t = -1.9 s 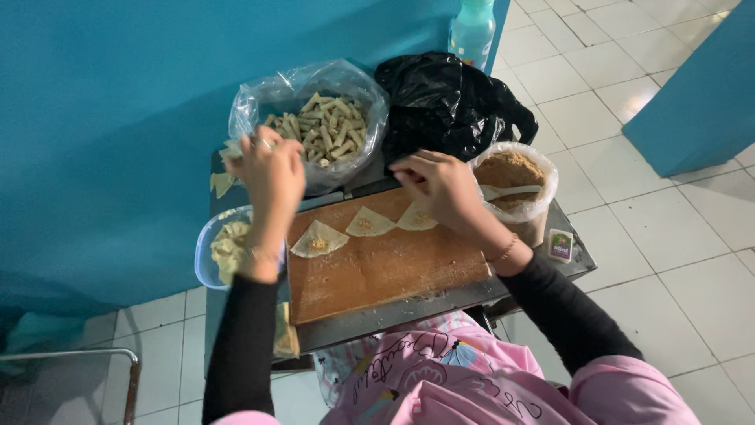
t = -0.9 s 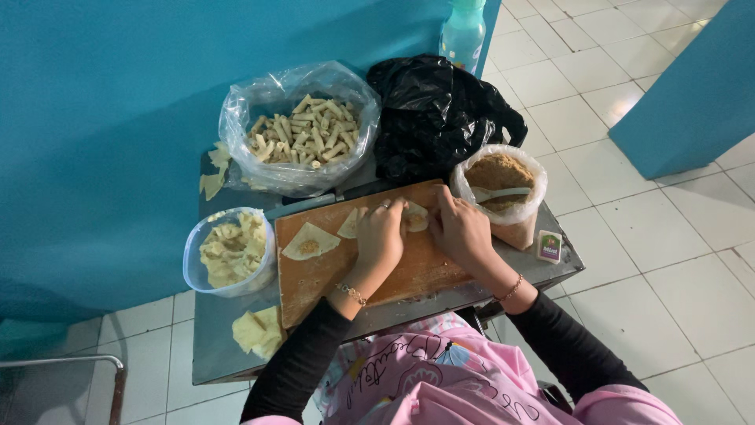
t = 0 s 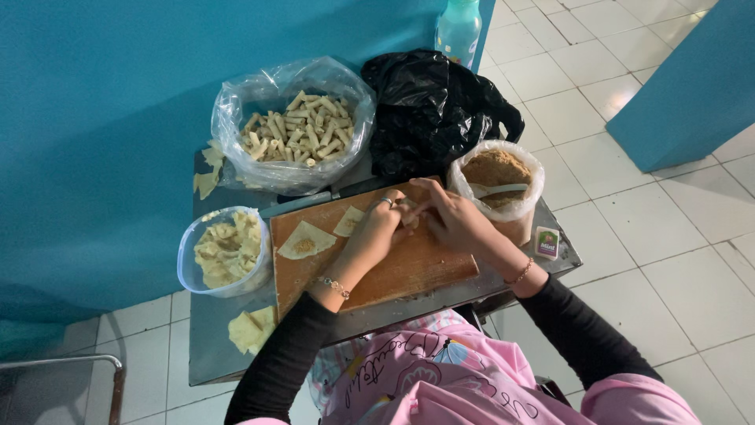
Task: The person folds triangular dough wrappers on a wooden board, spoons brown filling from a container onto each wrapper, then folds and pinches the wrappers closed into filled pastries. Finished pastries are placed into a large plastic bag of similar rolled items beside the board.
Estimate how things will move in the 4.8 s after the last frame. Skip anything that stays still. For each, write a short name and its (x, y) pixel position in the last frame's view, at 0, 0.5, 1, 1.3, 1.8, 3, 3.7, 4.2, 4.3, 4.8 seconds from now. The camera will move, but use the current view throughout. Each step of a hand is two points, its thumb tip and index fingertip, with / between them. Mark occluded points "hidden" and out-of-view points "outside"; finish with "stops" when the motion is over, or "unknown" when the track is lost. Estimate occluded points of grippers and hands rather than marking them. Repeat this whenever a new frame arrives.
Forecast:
left hand: (408, 230)/(410, 216) (407, 220)/(405, 216) (402, 214)/(402, 205) (399, 214)/(404, 209) (393, 217)/(419, 208) (404, 209)/(406, 189) (397, 213)/(411, 194) (399, 211)/(409, 195) (401, 211)/(410, 195) (390, 212)/(402, 190)
right hand: (426, 216)/(415, 177) (416, 225)/(416, 195) (412, 216)/(412, 209) (415, 216)/(411, 211) (420, 215)/(415, 206) (411, 217)/(409, 213) (414, 219)/(411, 212) (419, 212)/(412, 209) (420, 216)/(413, 212) (424, 212)/(409, 198)

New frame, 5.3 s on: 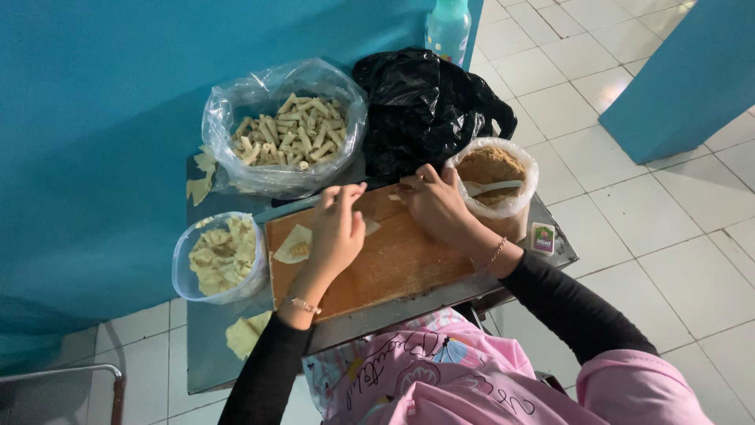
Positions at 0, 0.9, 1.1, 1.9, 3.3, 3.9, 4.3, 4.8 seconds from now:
triangular dough wrapper with filling: (369, 226) (369, 226) (369, 226) (355, 220) (355, 223) (354, 221) (352, 220) (349, 216)
left hand: (357, 213)/(361, 189) (339, 230)/(328, 229) (342, 229)/(333, 228) (348, 220)/(345, 207) (350, 223)/(348, 220) (350, 220)/(345, 215) (354, 223)/(351, 215) (350, 222)/(348, 222)
right hand: (411, 201)/(399, 191) (281, 165)/(279, 152) (345, 177)/(341, 169) (373, 223)/(373, 213) (360, 229)/(357, 206) (366, 224)/(364, 220) (370, 223)/(362, 213) (360, 222)/(356, 220)

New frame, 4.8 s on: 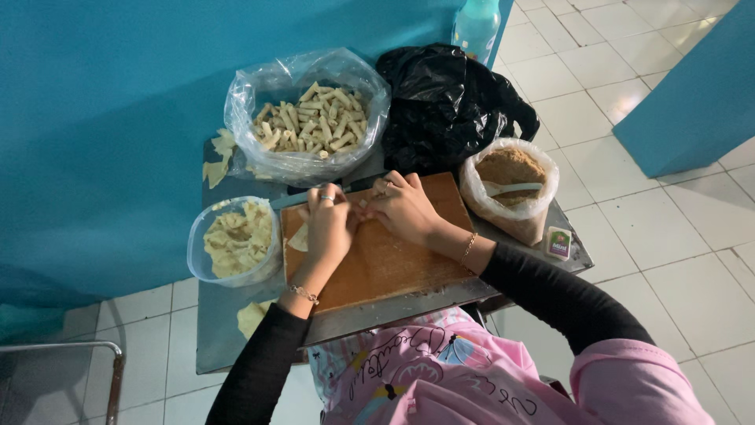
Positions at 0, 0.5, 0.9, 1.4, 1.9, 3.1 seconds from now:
left hand: (362, 215)/(359, 215) (360, 217)/(356, 214) (348, 222)/(347, 222) (344, 216)/(346, 214) (295, 243)/(291, 242) (315, 238)/(313, 217)
right hand: (371, 216)/(368, 214) (370, 215)/(364, 208) (383, 217)/(368, 201) (378, 209)/(362, 198) (354, 185)/(358, 182) (332, 235)/(329, 214)

